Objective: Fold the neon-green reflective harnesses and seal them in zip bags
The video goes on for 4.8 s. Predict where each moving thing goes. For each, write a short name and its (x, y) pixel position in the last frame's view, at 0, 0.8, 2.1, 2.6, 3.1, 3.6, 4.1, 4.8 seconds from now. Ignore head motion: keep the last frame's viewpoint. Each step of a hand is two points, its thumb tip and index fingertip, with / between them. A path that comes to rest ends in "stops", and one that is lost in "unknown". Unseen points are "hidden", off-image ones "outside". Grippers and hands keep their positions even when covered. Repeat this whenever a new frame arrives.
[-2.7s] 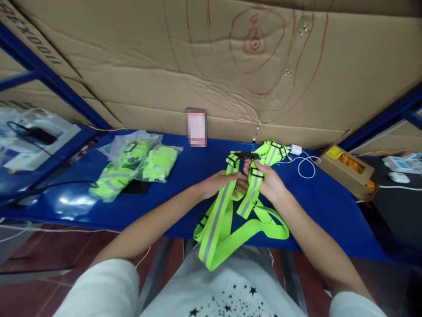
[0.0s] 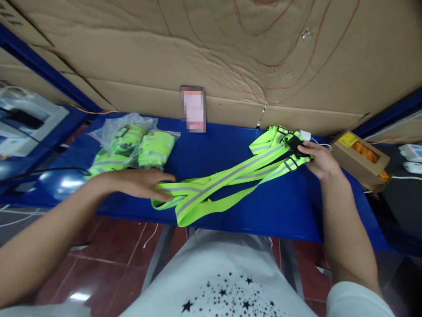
neon-green reflective harness: (228, 179) (227, 181) (217, 180) (212, 182) (209, 184) (210, 183) (211, 184) (216, 183)
right hand: (296, 148)/(300, 143) (295, 155)/(291, 143) (285, 166)/(287, 151) (283, 171)/(282, 153) (265, 175)/(264, 162) (264, 172)/(274, 161) (271, 172)/(267, 156) (261, 173)/(268, 166)

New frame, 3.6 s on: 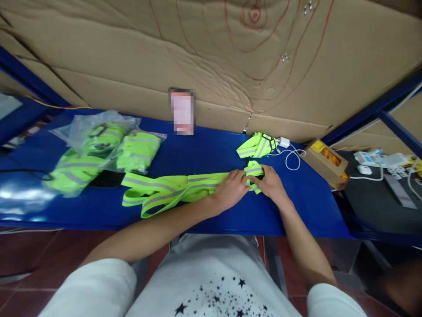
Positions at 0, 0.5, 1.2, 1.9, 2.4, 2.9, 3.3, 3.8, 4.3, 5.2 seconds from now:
neon-green reflective harness: (198, 187) (199, 187) (204, 187) (205, 182) (201, 183) (205, 181) (215, 178) (208, 177) (217, 176) (228, 169)
left hand: (249, 188)/(246, 180) (247, 187)/(248, 175) (244, 188)/(243, 178) (239, 185)/(236, 170) (238, 191)/(233, 170) (238, 195)/(233, 173) (242, 192)/(231, 167) (232, 189)/(227, 170) (233, 188)/(226, 172) (236, 182)/(234, 172)
right hand: (250, 175)/(259, 165) (257, 175)/(253, 160) (248, 176)/(254, 170) (247, 172)/(252, 163) (232, 179)/(229, 167) (231, 179)/(240, 169) (242, 173)/(247, 159) (233, 176)/(228, 158) (231, 175)/(236, 169) (240, 168)/(241, 152)

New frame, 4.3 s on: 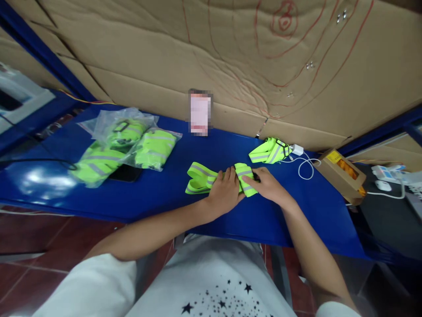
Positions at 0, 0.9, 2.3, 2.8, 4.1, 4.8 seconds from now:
neon-green reflective harness: (228, 179) (239, 173) (235, 186) (233, 187) (240, 181) (233, 185)
left hand: (243, 192)/(236, 175) (247, 186)/(245, 176) (219, 195)/(235, 187) (210, 192)/(234, 184) (242, 178)/(241, 172) (241, 188)/(239, 180)
right hand: (243, 179)/(247, 173) (252, 173)/(254, 156) (237, 204)/(232, 178) (243, 194)/(235, 178) (246, 179)/(245, 171) (239, 184)/(239, 172)

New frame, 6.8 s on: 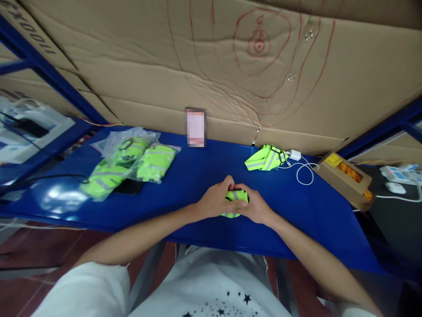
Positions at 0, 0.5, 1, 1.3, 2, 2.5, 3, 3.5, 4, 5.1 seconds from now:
neon-green reflective harness: (235, 201) (229, 204) (229, 202) (233, 199) (254, 178) (257, 177) (252, 184) (248, 186) (244, 191) (223, 207)
clear plastic zip bag: (125, 144) (126, 142) (129, 137) (132, 132) (208, 189) (211, 192) (209, 181) (212, 189) (219, 206) (223, 207)
left hand: (246, 203)/(231, 192) (142, 106)/(133, 112) unknown
right hand: (229, 211)/(230, 191) (230, 208)/(231, 193) (231, 207)/(232, 192) (234, 200)/(237, 188) (254, 174)/(254, 169) (257, 173)/(259, 167) (248, 183)/(254, 176) (244, 193)/(249, 178) (243, 195)/(249, 180) (243, 188)/(237, 196)

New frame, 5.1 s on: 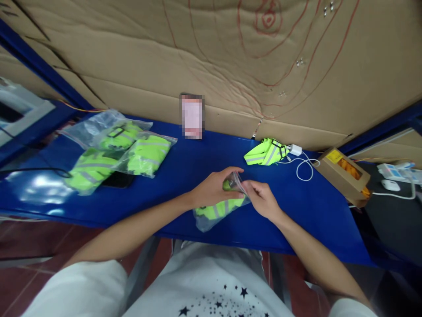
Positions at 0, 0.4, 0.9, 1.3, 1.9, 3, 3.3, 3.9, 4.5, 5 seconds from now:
neon-green reflective harness: (221, 203) (213, 208) (212, 205) (214, 206) (213, 196) (214, 195) (214, 197) (214, 197) stops
clear plastic zip bag: (221, 203) (213, 208) (213, 204) (214, 204) (213, 194) (215, 191) (215, 192) (215, 194) (215, 194) (215, 197)
left hand: (245, 197)/(244, 172) (237, 194)/(241, 170) (233, 182)/(233, 163) (234, 182)/(235, 184) (231, 180)/(229, 177) (232, 176)/(230, 169) (232, 179)/(231, 170) (233, 180)/(231, 172) (233, 181)/(232, 174) (233, 176)/(234, 176)
right hand: (243, 184)/(236, 192) (237, 199)/(228, 187) (235, 193)/(234, 188) (236, 191)/(238, 189) (239, 184)/(241, 184) (245, 180)/(247, 183) (244, 180)/(246, 185) (241, 182)/(245, 186) stops

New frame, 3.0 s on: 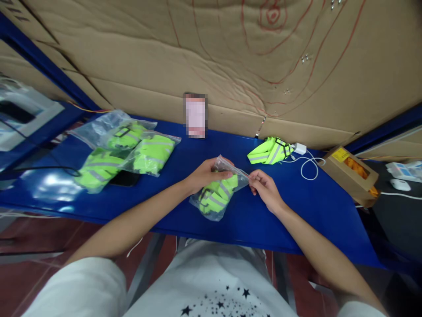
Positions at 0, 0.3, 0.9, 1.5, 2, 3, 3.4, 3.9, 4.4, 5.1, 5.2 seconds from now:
neon-green reflective harness: (218, 194) (218, 195) (218, 196) (218, 196) (218, 199) (219, 198) (220, 199) (220, 199) (221, 202) stops
clear plastic zip bag: (218, 189) (218, 191) (218, 192) (219, 193) (219, 196) (220, 196) (221, 196) (221, 196) (222, 199) stops
left hand: (235, 175)/(233, 167) (236, 177)/(234, 169) (236, 178)/(235, 171) (237, 180)/(235, 172) (236, 175)/(237, 174) (232, 166)/(235, 169) (233, 168)/(237, 168) (234, 169)/(238, 169) (237, 174)/(241, 171) (238, 184)/(244, 172) (238, 184)/(244, 173)

